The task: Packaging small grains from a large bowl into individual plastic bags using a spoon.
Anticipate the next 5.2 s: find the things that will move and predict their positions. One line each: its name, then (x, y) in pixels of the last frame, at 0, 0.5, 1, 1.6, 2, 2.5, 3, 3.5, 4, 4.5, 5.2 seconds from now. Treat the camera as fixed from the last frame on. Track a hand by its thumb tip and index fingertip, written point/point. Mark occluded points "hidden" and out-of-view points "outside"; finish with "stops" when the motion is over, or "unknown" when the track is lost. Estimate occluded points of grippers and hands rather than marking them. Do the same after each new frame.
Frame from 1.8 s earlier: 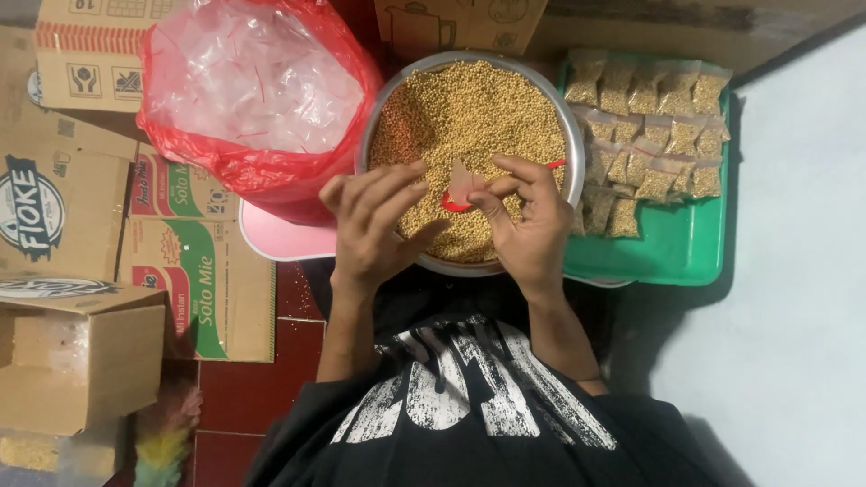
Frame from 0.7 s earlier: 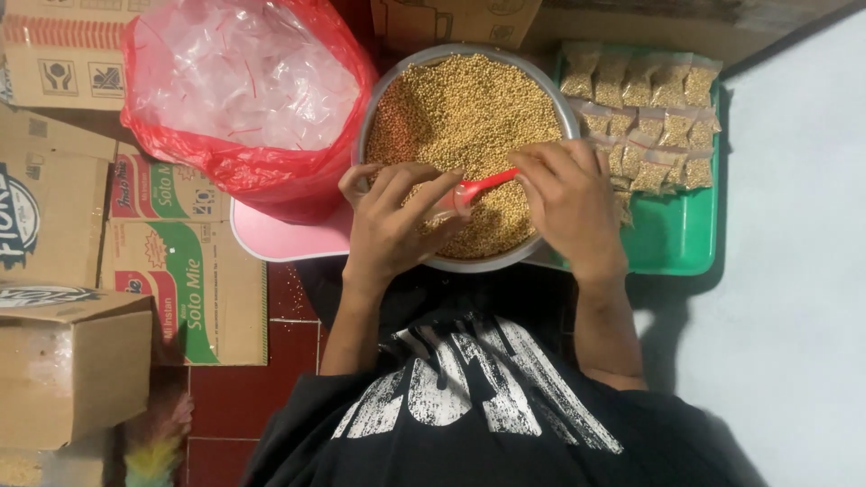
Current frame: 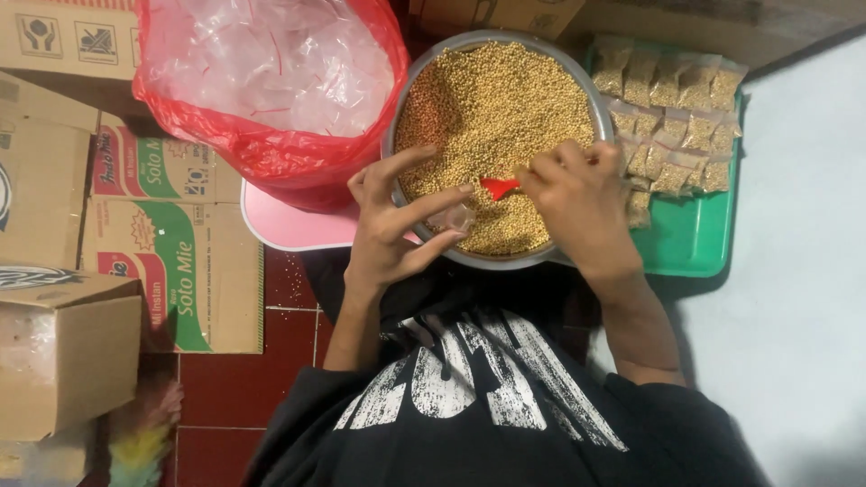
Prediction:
red plastic spoon: (528, 181) (564, 173) (579, 161) (593, 177) (564, 174) (551, 148) (551, 148) (551, 148) (551, 148) (546, 152) (514, 179)
small clear zip bag: (453, 218) (468, 196) (484, 197) (474, 194) (470, 200) (471, 190) (473, 206) (477, 199) (490, 201) (483, 202) (466, 197)
left hand: (469, 231)/(468, 191) (474, 203)/(478, 168) (498, 211)/(497, 175) (495, 208)/(497, 176) (469, 201)/(479, 189) (452, 204)/(444, 208) (458, 199)/(454, 202) (464, 185)/(467, 176) (486, 200)/(490, 166) (505, 221)/(494, 182) (481, 204)/(472, 173)
right hand: (530, 177)/(523, 172) (555, 184)/(550, 168) (560, 168)/(561, 162) (580, 181)/(566, 172) (556, 173)/(546, 165) (485, 216)/(479, 209) (496, 212)/(479, 208) (498, 213)/(496, 204) (493, 206)/(501, 190) (546, 159)/(539, 155) (505, 177)/(508, 187)

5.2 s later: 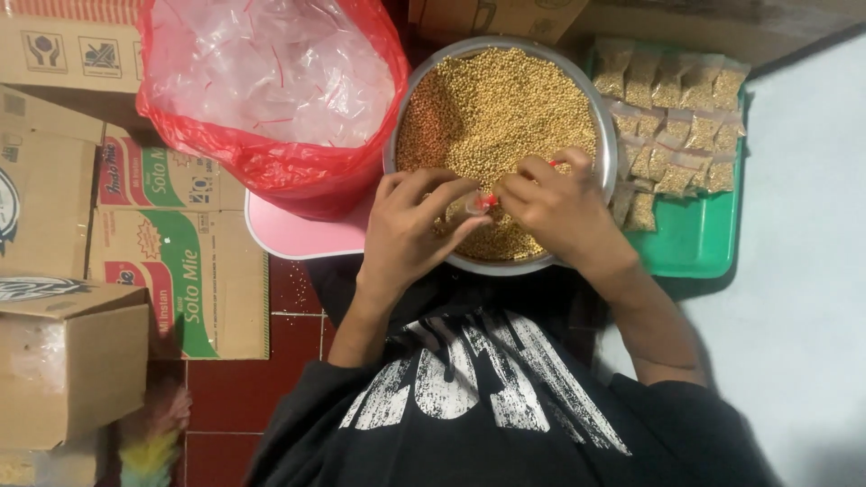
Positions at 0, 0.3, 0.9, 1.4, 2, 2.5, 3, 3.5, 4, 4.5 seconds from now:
red plastic spoon: (517, 187) (577, 169) (598, 171) (542, 182) stops
small clear zip bag: (470, 207) (473, 209) (486, 206) (497, 199) (518, 203) (522, 214) (530, 207) (523, 216) (524, 223) (526, 242)
left hand: (485, 213)/(475, 183) (483, 219)/(475, 185) (499, 225)/(487, 185) (484, 210)/(500, 157) (493, 199)/(493, 192) (497, 206)/(487, 204) (503, 203)/(499, 196) (503, 214)/(498, 202) (504, 215)/(500, 210) (505, 232)/(499, 229)
right hand: (509, 185)/(512, 194) (572, 169)/(571, 168) (592, 156)/(586, 164) (511, 205)/(517, 181) (513, 199)/(516, 196) (503, 214)/(511, 200) (512, 202)/(518, 197) (502, 215)/(508, 211) (505, 216)/(511, 214) (507, 227)/(510, 236)

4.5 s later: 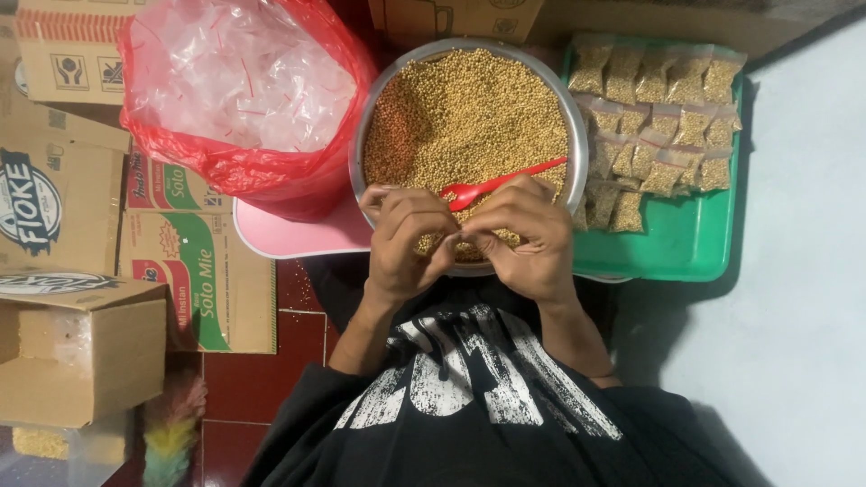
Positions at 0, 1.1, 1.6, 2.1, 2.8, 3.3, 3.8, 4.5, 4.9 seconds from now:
small clear zip bag: (461, 241) (463, 256) (531, 247) (741, 127) (723, 125) (718, 135) stops
small clear zip bag: hidden hidden hidden hidden hidden hidden hidden (436, 199) (415, 214)
left hand: (458, 232)/(455, 229) (451, 249)/(444, 243) (439, 259)/(436, 212) (355, 255)/(361, 226) (319, 242)/(323, 218) unknown
right hand: (460, 227)/(461, 236) (468, 262)/(491, 264) (503, 249)/(516, 234) (744, 135)/(780, 110) (719, 125)/(728, 116) (640, 204)/(637, 206) (569, 241)/(571, 235) (459, 209)/(462, 200) (440, 238)/(446, 226)

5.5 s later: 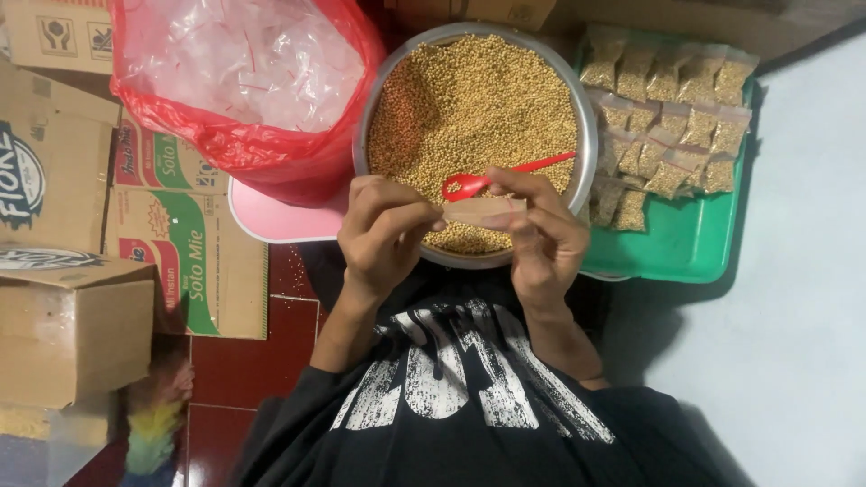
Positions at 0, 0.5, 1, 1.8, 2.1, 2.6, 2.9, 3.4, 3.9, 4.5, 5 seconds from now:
red plastic spoon: (510, 172) (510, 172) (510, 172) (540, 157) (487, 175) (553, 173) (562, 168) (563, 172) (499, 204) (565, 165) (528, 169)
small clear zip bag: (482, 212) (484, 197) (445, 206) (410, 217) (400, 215) (443, 192) (469, 190) (454, 181) (416, 179) (443, 191) (461, 188)
left hand: (444, 211)/(438, 212) (488, 230)/(476, 180) (456, 212)/(453, 166) (420, 239)/(423, 178) (415, 237)/(411, 176) (441, 209)/(441, 158) (475, 205)/(472, 164) (462, 202)/(466, 159) (426, 201)/(438, 159) (454, 210)/(449, 173) (477, 213)/(464, 181)
right hand: (514, 220)/(485, 224) (495, 207)/(497, 204) (515, 198)/(511, 186) (532, 153)/(533, 156) (461, 183)/(468, 185) (531, 186)/(532, 175) (545, 177)/(539, 174) (548, 175)/(540, 165) (474, 208)/(476, 217) (551, 177)/(540, 167) (515, 148)/(527, 182)

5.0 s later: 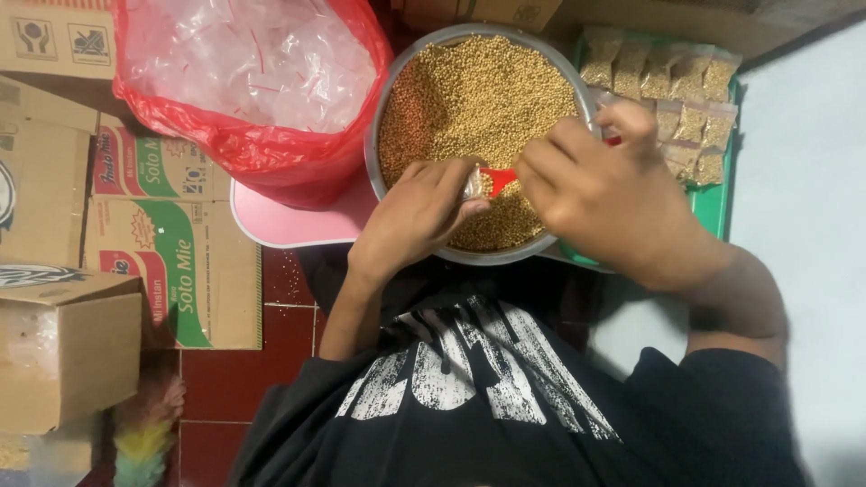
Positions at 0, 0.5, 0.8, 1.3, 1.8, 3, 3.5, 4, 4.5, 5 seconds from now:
red plastic spoon: (547, 162) (593, 159) (513, 194) (585, 157) (551, 165) (534, 191) (535, 193) (531, 192) (526, 185) (526, 185)
small clear zip bag: (474, 184) (445, 182) (423, 179) (471, 187) (469, 196) (459, 192) (467, 244) (480, 266) (489, 307) (480, 316)
left hand: (491, 208)/(476, 177) (437, 182)/(472, 152) (419, 169)/(461, 147) (474, 193)/(483, 175) (492, 228)/(479, 178) (485, 215)/(494, 167) (484, 252)/(500, 225) (478, 243)/(479, 230) (477, 256)/(482, 261) (468, 311)/(465, 317)
right hand: (533, 142)/(545, 175) (580, 152)/(576, 157) (506, 202)/(501, 205) (567, 149)/(566, 150) (542, 154)/(531, 170) (523, 195)/(519, 189) (506, 247)/(488, 232) (514, 228)/(504, 231) (481, 264)/(490, 267) (484, 316)/(487, 323)

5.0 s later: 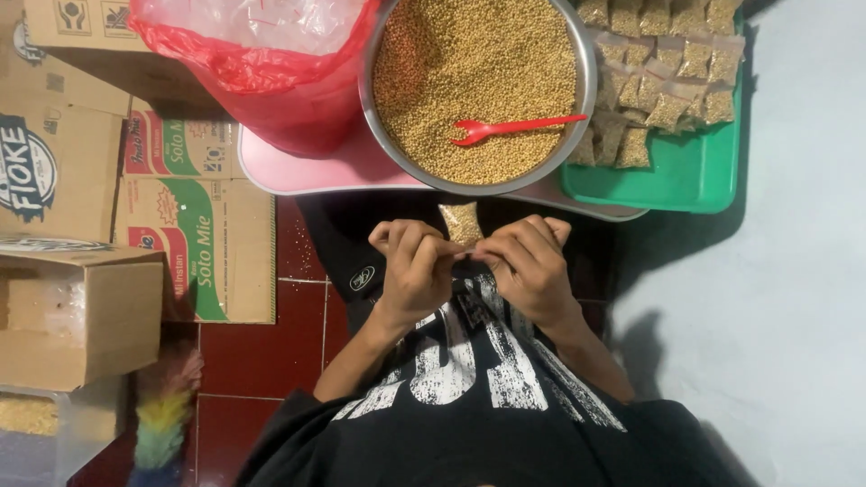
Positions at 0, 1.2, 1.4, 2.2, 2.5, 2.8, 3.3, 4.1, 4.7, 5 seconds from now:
small clear zip bag: (461, 226) (676, 148) (675, 146) (665, 134) stops
small clear zip bag: hidden hidden hidden hidden hidden hidden hidden (466, 133) (480, 167) (454, 185)
left hand: (458, 242)/(455, 251) (436, 226)/(441, 209) (435, 226)/(443, 212) (408, 208)/(416, 193) (281, 103)/(289, 107) (250, 21)/outside (232, 20)/(253, 19) (461, 134)/(443, 103) (428, 202)/(448, 114) (453, 221)/(472, 155)
right hand: (472, 241)/(476, 250) (672, 149)/(694, 137) (665, 171)/(693, 150) (669, 144)/(666, 143) (709, 157)/(702, 132) (708, 163)/(702, 143) (661, 165)/(654, 153) (483, 143)/(486, 123) (503, 158)/(491, 185) (474, 175)/(461, 183)

